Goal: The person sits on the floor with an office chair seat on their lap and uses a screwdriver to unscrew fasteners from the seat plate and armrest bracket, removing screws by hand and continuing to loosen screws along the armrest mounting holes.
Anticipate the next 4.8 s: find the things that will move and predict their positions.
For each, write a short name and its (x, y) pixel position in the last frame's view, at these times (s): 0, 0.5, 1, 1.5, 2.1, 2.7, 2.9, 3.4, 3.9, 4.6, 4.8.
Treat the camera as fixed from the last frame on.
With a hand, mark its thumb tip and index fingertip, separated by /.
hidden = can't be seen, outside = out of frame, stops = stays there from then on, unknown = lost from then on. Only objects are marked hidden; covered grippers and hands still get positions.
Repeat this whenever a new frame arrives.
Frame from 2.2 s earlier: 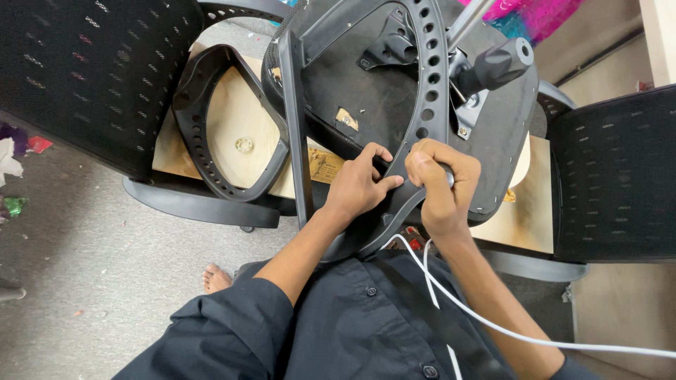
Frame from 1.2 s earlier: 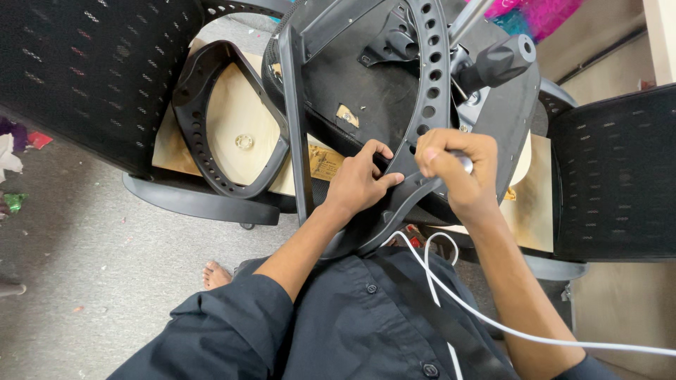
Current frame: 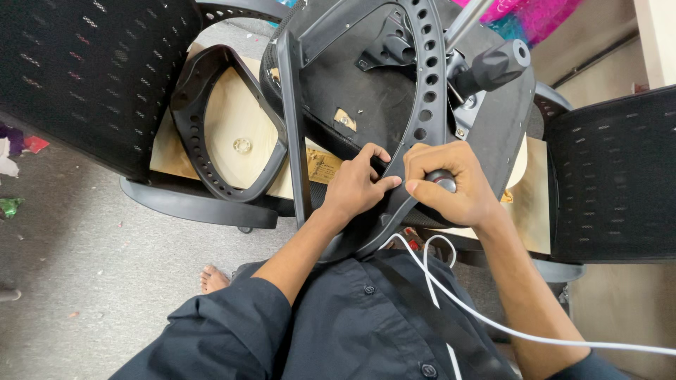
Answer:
red and black screwdriver: (439, 182) (441, 174) (446, 172) (439, 171) (436, 159) (415, 173) (413, 174) (428, 160) (428, 170) (436, 162) (431, 170)
left hand: (397, 181)/(382, 159) (396, 183)/(378, 157) (412, 172)/(423, 121) (415, 177)/(425, 142) (416, 170)/(423, 132) (403, 176)/(404, 147) (401, 175)/(402, 151) (411, 172)/(423, 133) (406, 177)/(419, 143) (418, 166)/(428, 136) (404, 176)/(421, 145)
right hand: (413, 187)/(425, 191) (413, 167)/(428, 180) (419, 171)/(429, 180) (413, 176)/(464, 157) (432, 169)/(455, 139) (403, 190)/(429, 161) (397, 186)/(425, 159) (418, 169)/(433, 141) (406, 177)/(431, 147) (425, 168)/(440, 139) (409, 173)/(432, 149)

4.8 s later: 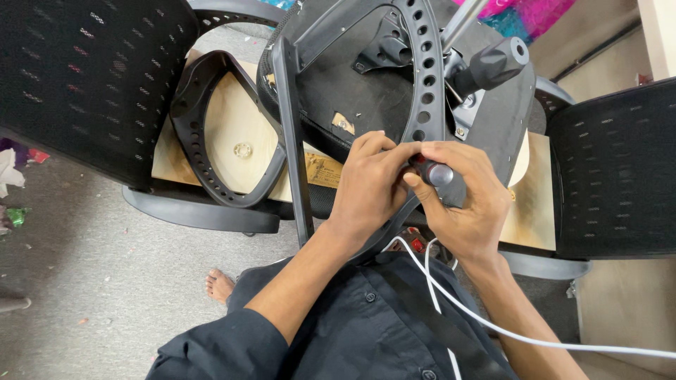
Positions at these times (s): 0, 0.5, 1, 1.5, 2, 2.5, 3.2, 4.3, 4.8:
red and black screwdriver: (431, 170) (428, 158) (429, 166) (429, 157) (427, 159) (428, 166) (430, 165) (454, 161) (468, 160)
left hand: (404, 176)/(420, 145) (406, 171)/(420, 138) (399, 175)/(416, 139) (411, 164)/(426, 132) (403, 171)/(418, 135) (405, 172)/(415, 140) (406, 175)/(417, 141) (407, 158)/(408, 139) (403, 142)/(401, 145)
right hand: (409, 174)/(431, 150) (417, 168)/(435, 138) (403, 174)/(431, 144) (421, 165)/(435, 136) (410, 169)/(433, 139) (406, 176)/(433, 144) (414, 173)/(438, 147) (454, 171)/(487, 133) (467, 169)/(497, 148)

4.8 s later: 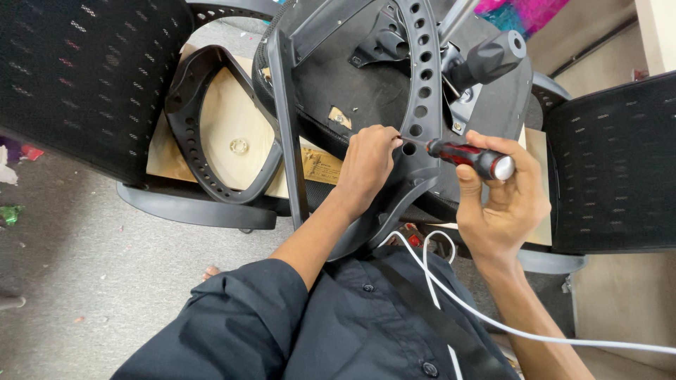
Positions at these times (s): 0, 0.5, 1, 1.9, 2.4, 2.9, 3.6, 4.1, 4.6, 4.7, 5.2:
red and black screwdriver: (461, 155) (478, 143) (472, 148) (465, 144) (458, 140) (443, 150) (429, 159) (428, 159) (424, 158) (425, 157) (444, 162)
black plastic loop armrest with holes: (425, 84) (425, 84) (425, 84) (417, 91) (399, 166) (393, 203) (397, 203) (398, 204) (396, 198) (394, 198) (360, 188)
small dark screw: (399, 138) (373, 126) (346, 114) stops
left hand: (398, 139)/(395, 142) (363, 115)/(365, 110) (349, 119)/(348, 105) (291, 152)/(282, 138) (249, 133)/(249, 124) (284, 97)/(283, 78) (289, 100)/(282, 71) (347, 177)/(344, 170) (403, 232)/(381, 190) (401, 230)/(388, 190) (353, 211)/(381, 181)
right hand: (460, 164)/(490, 144) (488, 149)/(517, 134) (479, 154)/(507, 137) (508, 137)/(512, 128) (496, 130)/(505, 116) (471, 137)/(479, 122) (442, 136)/(450, 129) (442, 135)/(449, 127) (437, 137)/(448, 123) (441, 134)/(451, 120) (466, 144)/(469, 130)

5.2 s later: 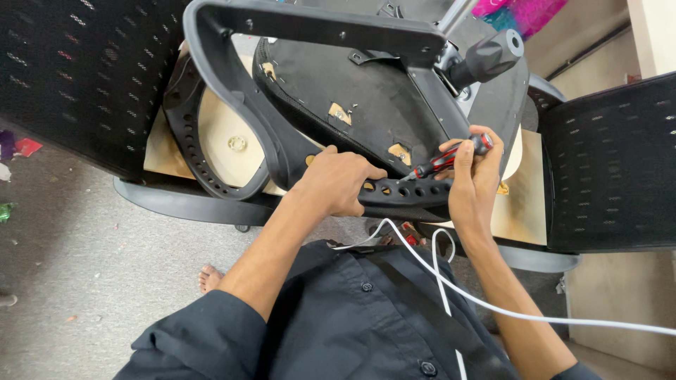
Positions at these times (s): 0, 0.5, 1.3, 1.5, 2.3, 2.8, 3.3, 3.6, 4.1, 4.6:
red and black screwdriver: (446, 159) (456, 158) (448, 133) (441, 131) (416, 127) (420, 131) (416, 135) (412, 135) (418, 129) (416, 124)
left hand: (354, 208)/(383, 179) (329, 183)/(366, 169) (342, 208)/(356, 171) (341, 207)/(358, 168) (333, 190)/(362, 168) (331, 192)/(360, 169) (330, 192)/(361, 169) (330, 190)/(360, 169) (330, 192)/(360, 169) (330, 197)/(359, 175)
right hand: (468, 141)/(470, 128) (483, 140)/(488, 129) (476, 113)/(480, 98) (466, 110)/(473, 92) (432, 113)/(435, 68) (468, 83)/(431, 106) (445, 90)/(437, 136) (432, 89)/(418, 132) (448, 76)/(431, 124) (451, 71)/(423, 110)

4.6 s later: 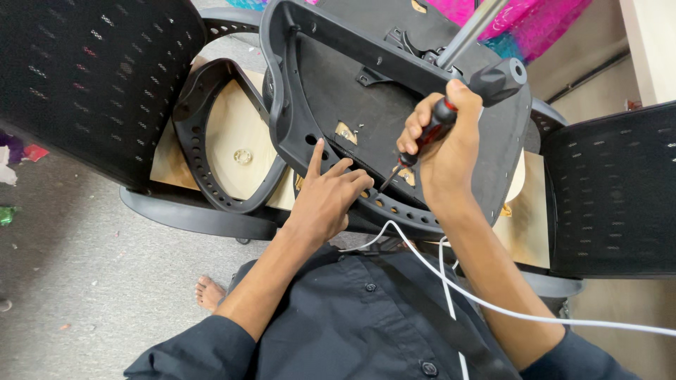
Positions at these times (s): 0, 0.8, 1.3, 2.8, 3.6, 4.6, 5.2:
right hand: (460, 89)/(432, 125) (457, 89)/(430, 124) (466, 92)/(443, 141) (471, 81)/(435, 116) (473, 86)/(433, 117) (416, 111)/(416, 93) (442, 127)/(433, 100)

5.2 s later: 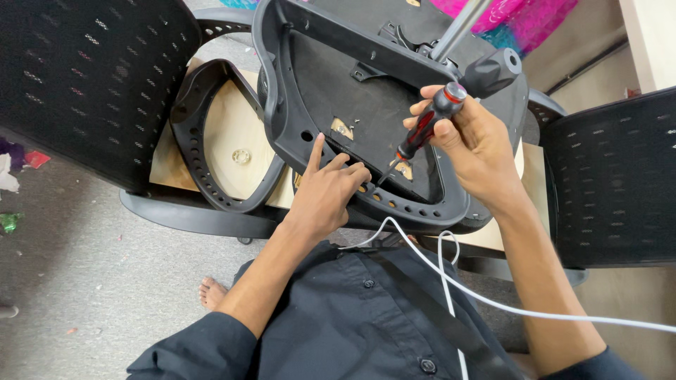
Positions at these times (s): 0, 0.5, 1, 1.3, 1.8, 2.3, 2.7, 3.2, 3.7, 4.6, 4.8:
right hand: (437, 122)/(428, 95) (427, 128)/(433, 105) (420, 135)/(417, 100) (423, 128)/(420, 94) (405, 151)/(419, 106) (413, 144)/(424, 108) (406, 154)/(420, 109) (408, 150)/(419, 119) (411, 151)/(414, 111) (417, 151)/(418, 107) (410, 156)/(419, 112)

